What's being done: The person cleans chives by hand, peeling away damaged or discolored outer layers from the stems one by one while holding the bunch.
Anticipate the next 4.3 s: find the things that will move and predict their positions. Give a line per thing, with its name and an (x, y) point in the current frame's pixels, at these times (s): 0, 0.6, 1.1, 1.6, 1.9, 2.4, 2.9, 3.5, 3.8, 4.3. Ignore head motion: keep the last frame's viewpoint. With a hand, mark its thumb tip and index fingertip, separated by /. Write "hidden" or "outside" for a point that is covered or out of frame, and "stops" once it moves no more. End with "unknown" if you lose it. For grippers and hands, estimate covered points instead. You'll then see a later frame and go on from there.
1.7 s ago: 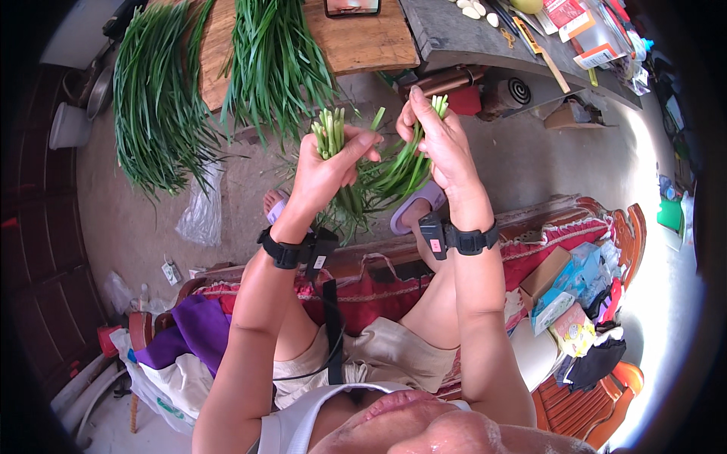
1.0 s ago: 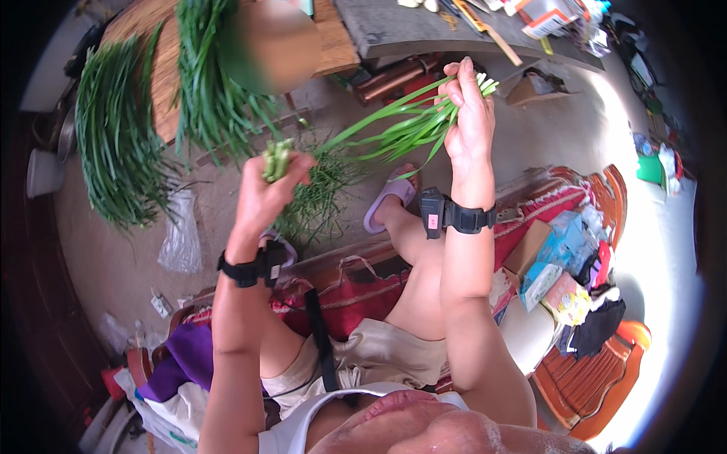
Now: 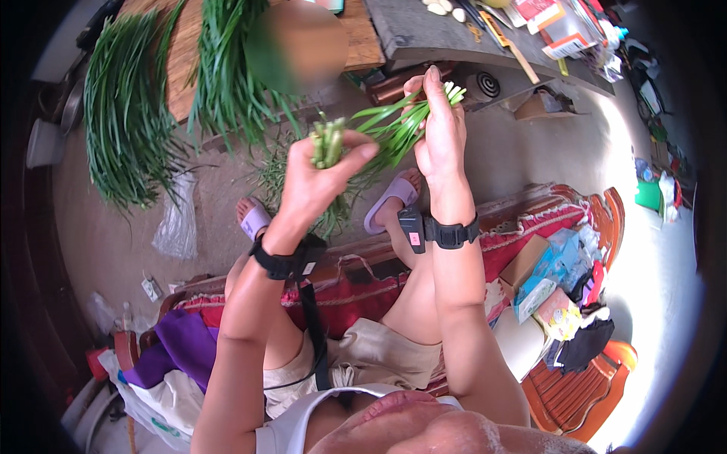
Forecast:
bunch of green chives: (329, 168) (341, 168) (334, 168) (341, 161) (307, 168) (297, 170) (335, 173) (328, 176) (319, 173) (286, 165)
bunch of green chives: (409, 123) (398, 127) (418, 122) (404, 126) (455, 124) (444, 128) (389, 145) (393, 158) (389, 157) (449, 132)
left hand: (369, 149)/(366, 146) (366, 162)/(356, 156) (377, 161)/(370, 151) (367, 154)/(359, 151) (336, 157)/(326, 160) (315, 125)/(326, 122) (370, 154)/(374, 157) (348, 147)/(358, 134) (339, 127)/(351, 134) (305, 130)/(318, 133)
right hand: (442, 70)/(414, 86) (418, 75)/(397, 98) (458, 71)/(434, 89) (444, 71)/(419, 92) (518, 82)/(501, 92) (493, 75)/(470, 91) (417, 73)/(395, 102) (346, 118)/(347, 120) (360, 105)/(356, 114) (486, 75)/(469, 73)

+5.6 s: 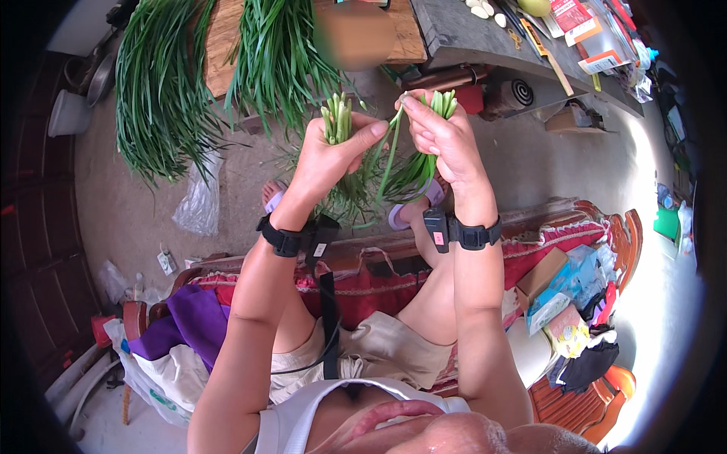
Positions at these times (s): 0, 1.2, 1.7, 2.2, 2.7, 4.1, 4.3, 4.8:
left hand: (383, 127)/(381, 133) (386, 137)/(383, 138) (384, 139)/(385, 139) (390, 144)/(388, 137) (383, 142)/(381, 140) (392, 129)/(390, 121) (385, 131)/(382, 131) (387, 138)/(387, 132)
right hand: (409, 99)/(401, 107) (401, 105)/(403, 117) (400, 107)/(402, 117) (389, 113)/(393, 122) (392, 110)/(389, 118) (405, 90)/(412, 103) (399, 95)/(406, 110) (389, 103)/(399, 120)

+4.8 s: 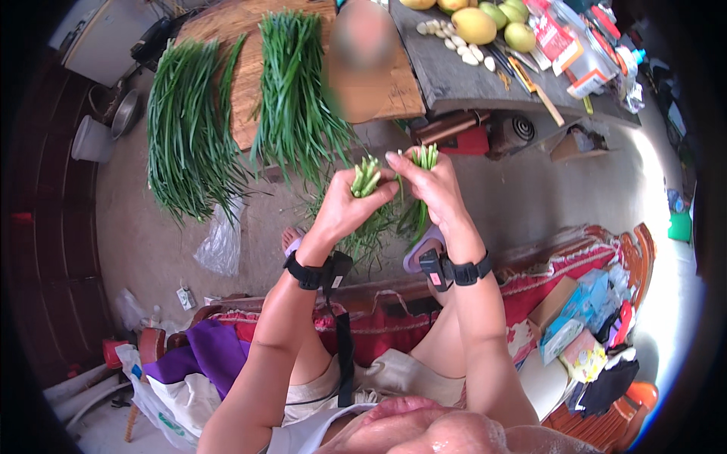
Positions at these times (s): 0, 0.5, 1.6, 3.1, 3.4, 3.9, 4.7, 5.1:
bunch of green chives: (360, 195) (366, 194) (319, 192) (365, 187) (364, 189) (313, 189) (359, 195) (362, 192)
bunch of green chives: (420, 195) (419, 197) (498, 176) (411, 195) (408, 198) (484, 180) (410, 212) (408, 204)
left hand: (391, 187)/(392, 182) (391, 186)/(391, 184) (348, 181)/(348, 185) (395, 183)/(394, 175) (390, 181)/(387, 178) (343, 170)/(344, 180) (389, 173)/(394, 180) (396, 175)/(397, 181)
right hand: (391, 157)/(401, 171) (392, 160)/(396, 167) (532, 124)/(516, 126) (404, 149)/(400, 153) (408, 145)/(402, 152) (540, 124)/(521, 126) (420, 141)/(405, 157) (411, 147)/(402, 161)

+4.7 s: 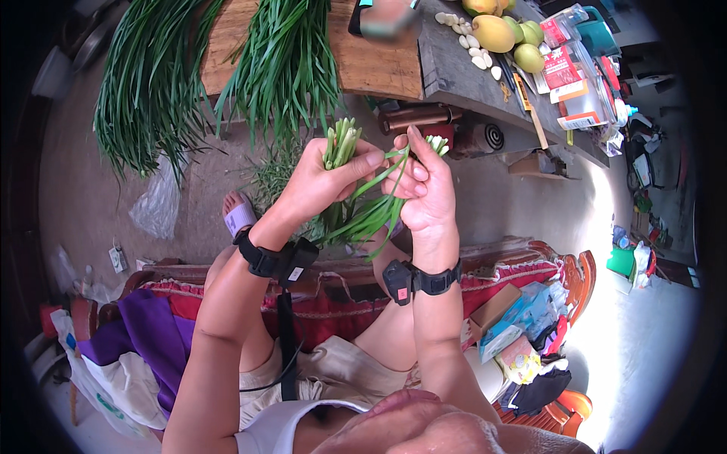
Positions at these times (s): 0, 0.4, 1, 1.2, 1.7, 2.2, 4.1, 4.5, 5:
bunch of green chives: (336, 173) (340, 170) (342, 187) (344, 185) (334, 178) (330, 148) (331, 161) (300, 154) (335, 173)
bunch of green chives: (390, 202) (389, 193) (420, 187) (405, 189) (405, 180) (368, 169) (400, 185) (450, 179) (405, 192)
left hand: (377, 155)/(378, 163) (384, 159)/(381, 165) (374, 167)/(377, 152) (385, 173)/(381, 167) (361, 139)/(365, 159) (352, 148)/(337, 131) (361, 139)/(353, 147) (326, 112)/(326, 124) (382, 161)/(377, 173)
right hand: (418, 129)/(398, 142) (407, 133)/(392, 145) (439, 123)/(421, 138) (376, 144)/(374, 144) (392, 134)/(384, 139) (344, 156)/(349, 151) (389, 135)/(383, 134) (454, 122)/(438, 134) (389, 138)/(384, 157)

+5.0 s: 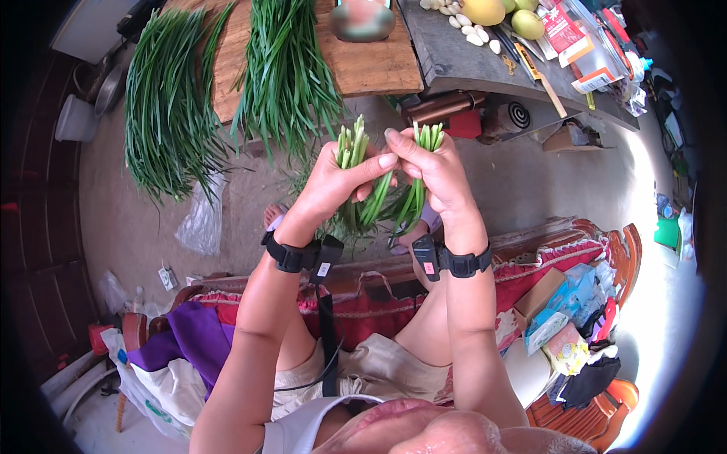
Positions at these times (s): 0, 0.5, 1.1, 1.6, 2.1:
bunch of green chives: (417, 184) (415, 188) (422, 177) (416, 195) (408, 196)
right hand: (391, 134)/(392, 152) (403, 130)/(398, 149) (398, 131)/(398, 144) (405, 138)/(411, 155) (401, 137)/(408, 155)

